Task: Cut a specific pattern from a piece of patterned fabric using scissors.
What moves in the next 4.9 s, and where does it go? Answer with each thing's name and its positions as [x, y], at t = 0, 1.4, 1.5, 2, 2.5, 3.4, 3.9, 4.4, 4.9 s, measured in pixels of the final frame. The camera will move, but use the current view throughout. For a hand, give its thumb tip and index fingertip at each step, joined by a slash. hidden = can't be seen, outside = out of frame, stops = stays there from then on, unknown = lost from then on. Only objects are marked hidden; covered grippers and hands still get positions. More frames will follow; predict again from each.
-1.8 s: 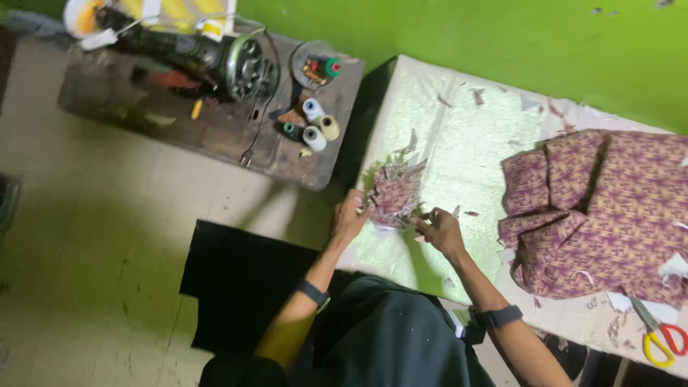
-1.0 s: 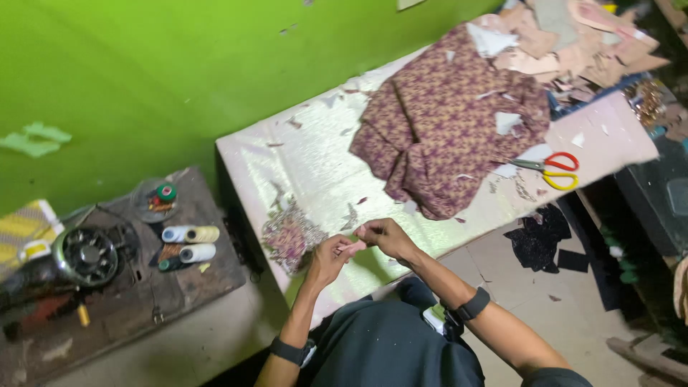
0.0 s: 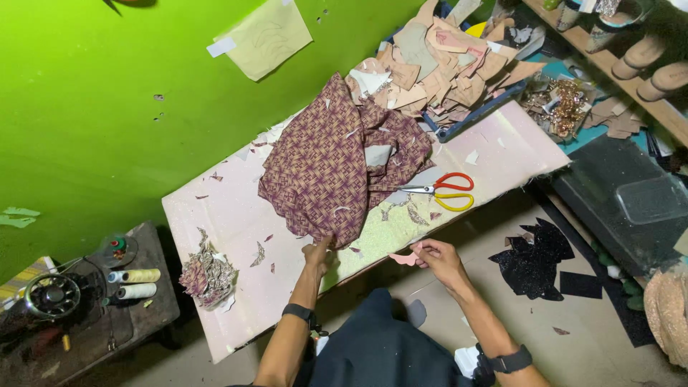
small pink paper template: [406, 258] [347, 189] [350, 185] [353, 167] [372, 154] [390, 135] [391, 127] [354, 171] [348, 176]
purple and gold patterned fabric: [335, 161] [325, 145] [326, 143] [338, 143] [332, 141] [324, 140] [323, 141] [323, 129] [323, 127]
left hand: [331, 234]/[327, 239] [286, 180]/[307, 174] [274, 177]/[293, 167] [268, 202]/[308, 185] [303, 181]/[318, 172] [330, 165]/[341, 154] [352, 172]/[348, 157] [353, 183]/[348, 160] [349, 185]/[343, 163]
right hand: [416, 250]/[412, 247] [341, 169]/[333, 174] [346, 167]/[339, 172] [349, 145]/[342, 151] [365, 132]/[360, 139] [384, 109]/[379, 116] [388, 101]/[385, 104] [361, 153]/[355, 151] [355, 158]/[355, 157]

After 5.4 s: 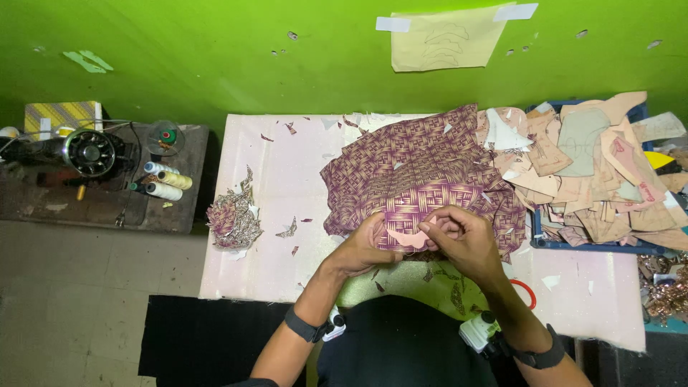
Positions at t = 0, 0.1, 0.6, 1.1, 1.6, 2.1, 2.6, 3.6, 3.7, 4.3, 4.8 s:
small pink paper template: [409, 239] [408, 239] [406, 238] [406, 239] [405, 237] [406, 236] [399, 230] [410, 216] [410, 214] [409, 209] [421, 206]
purple and gold patterned fabric: [417, 181] [417, 181] [416, 181] [415, 182] [416, 182] [416, 181] [424, 174] [456, 169] [457, 167] [466, 186] [470, 188]
scissors with red and yellow handles: [512, 290] [512, 290] [512, 290] [512, 290] [512, 290] [512, 290] [512, 290] [489, 270] [489, 271] [549, 290] [469, 280]
left hand: [401, 257]/[410, 220] [402, 256]/[409, 218] [404, 238]/[406, 218] [405, 241]/[408, 217] [406, 242]/[406, 218] [407, 241]/[408, 219] [399, 235]/[398, 211] [410, 223]/[407, 197] [410, 220]/[408, 198] [406, 218]/[400, 190] [420, 212]/[412, 190]
right hand: [425, 227]/[425, 222] [425, 227]/[425, 221] [422, 227]/[425, 227] [421, 228]/[424, 230] [420, 228]/[424, 228] [425, 221]/[434, 212] [465, 234]/[473, 233] [493, 280]/[505, 272] [486, 282]/[499, 276] [538, 322]/[544, 299] [477, 292]/[440, 292]

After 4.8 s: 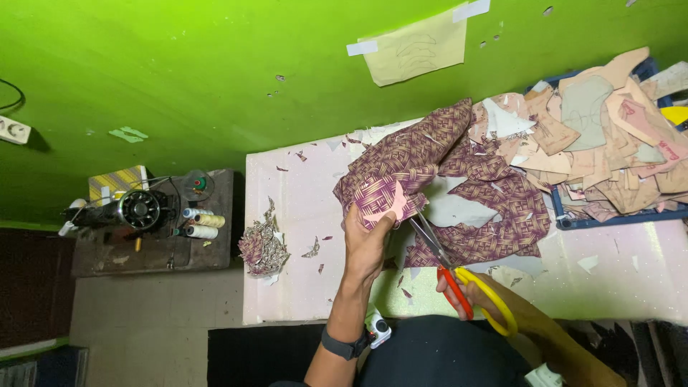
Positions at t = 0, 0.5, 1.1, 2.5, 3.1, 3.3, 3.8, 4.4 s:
small pink paper template: [393, 206] [395, 214] [407, 212] [399, 212] [404, 212] [403, 212] [403, 212] [413, 217]
purple and gold patterned fabric: [435, 183] [430, 182] [428, 183] [421, 184] stops
scissors with red and yellow handles: [449, 270] [441, 262] [430, 261] [424, 266] [428, 263] [428, 263] [427, 264] [433, 261]
left hand: [392, 212]/[384, 193] [395, 219]/[385, 198] [406, 221]/[392, 206] [399, 219]/[385, 209] [404, 220]/[389, 208] [404, 219]/[389, 210] [401, 219]/[387, 209] [410, 225]/[394, 209]
right hand: [463, 282]/[437, 289] [458, 280]/[427, 279] [442, 279]/[414, 277] [425, 289]/[416, 280] [440, 292]/[422, 286] [440, 294]/[425, 290] [421, 280]/[424, 287] [443, 283]/[428, 288]

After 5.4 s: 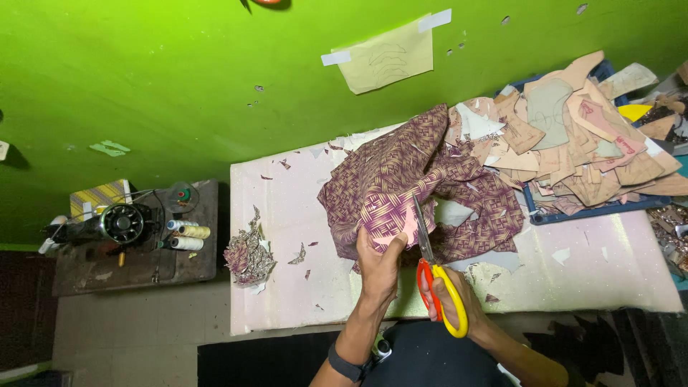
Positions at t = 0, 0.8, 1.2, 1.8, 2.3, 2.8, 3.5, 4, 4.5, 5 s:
small pink paper template: [409, 227] [402, 231] [401, 230] [397, 235] [393, 238] [389, 249] [382, 270] [386, 271] [389, 276] [391, 275]
purple and gold patterned fabric: [415, 186] [413, 188] [411, 186] [408, 186] [406, 188] [403, 187] [405, 201] [403, 204] [406, 207] [410, 203]
scissors with red and yellow handles: [430, 263] [431, 264] [431, 261] [440, 263] [436, 263] [442, 273] [459, 288] [470, 285] [461, 283] [460, 279]
left hand: [403, 234]/[389, 213] [397, 237]/[386, 216] [395, 237]/[385, 215] [391, 240]/[383, 213] [387, 242]/[378, 213] [377, 251]/[375, 225] [373, 270]/[375, 248] [370, 267]/[380, 243] [375, 275]/[389, 239] [374, 275]/[385, 232]
right hand: [443, 282]/[428, 293] [437, 280]/[431, 292] [441, 275]/[433, 291] [454, 277]/[446, 293] [452, 271]/[439, 292] [459, 284]/[452, 299] [479, 307]/[480, 306] [470, 286]/[475, 296] [480, 310]/[471, 291] [481, 307]/[475, 287]

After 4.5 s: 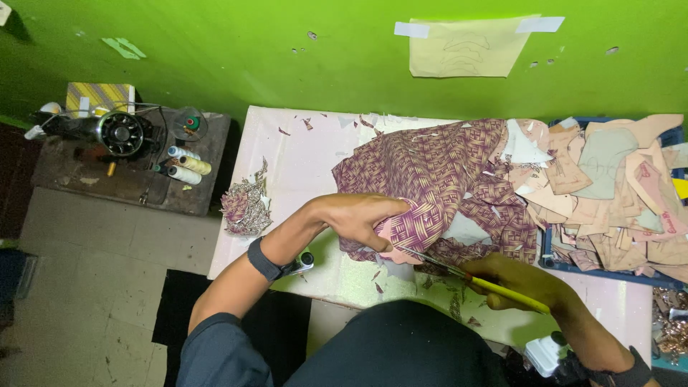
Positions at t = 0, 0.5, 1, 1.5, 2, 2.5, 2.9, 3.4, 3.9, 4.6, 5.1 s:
small pink paper template: [397, 254] [400, 252] [402, 251] [405, 251] [414, 245] [425, 232] [430, 223] [427, 222] [432, 227] [371, 251] [438, 205]
purple and gold patterned fabric: [433, 188] [436, 185] [436, 185] [437, 186] [437, 182] [440, 174] [436, 170] [433, 171] [440, 167] [433, 176] [430, 177]
scissors with red and yellow handles: [468, 277] [468, 273] [462, 268] [460, 268] [457, 263] [455, 255] [450, 250] [441, 248] [438, 245] [458, 238] [515, 223]
left hand: [384, 249]/[405, 216] [384, 249]/[404, 208] [390, 251]/[406, 216] [392, 249]/[408, 218] [399, 246]/[413, 211] [409, 235]/[428, 201] [419, 229]/[432, 184] [418, 229]/[424, 178] [420, 230]/[429, 181] [361, 252]/[377, 226] [430, 211]/[421, 141]
right hand: [485, 308]/[472, 287] [488, 307]/[478, 284] [468, 302]/[479, 285] [477, 300]/[471, 281] [461, 290]/[471, 277] [476, 281]/[464, 270] [476, 274]/[457, 269] [461, 270]/[448, 269] [452, 264]/[442, 266] [466, 258]/[456, 261] [481, 240]/[494, 239]

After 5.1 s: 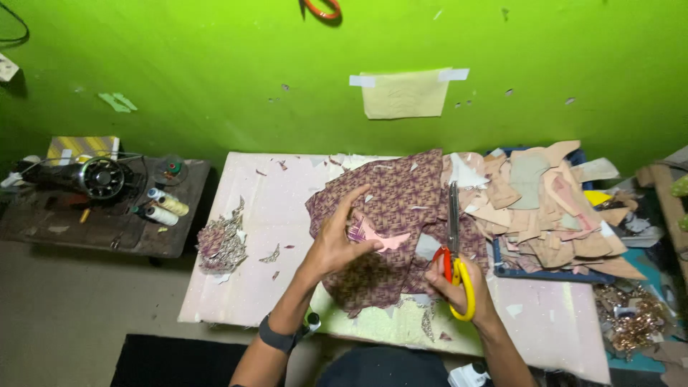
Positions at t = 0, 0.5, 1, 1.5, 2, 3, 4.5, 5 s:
small pink paper template: [385, 240] [483, 247] [526, 243] [548, 252] [542, 240] [528, 245] [529, 251] [526, 252]
scissors with red and yellow handles: [454, 256] [558, 233] [586, 216] [599, 211] [596, 198] [575, 263] [573, 268] [569, 267]
left hand: [379, 246]/[367, 187] [487, 256]/[465, 196] [522, 244]/[485, 209] [546, 237]/[512, 201] [542, 228]/[534, 224] [528, 235]/[522, 229] [531, 241]/[524, 231] [528, 241]/[522, 232]
right hand: [428, 273]/[440, 272] [503, 251]/[521, 247] [539, 239]/[557, 231] [561, 240]/[572, 229] [549, 220]/[566, 211] [617, 283]/[561, 280] [615, 291]/[564, 285] [599, 289]/[563, 284]

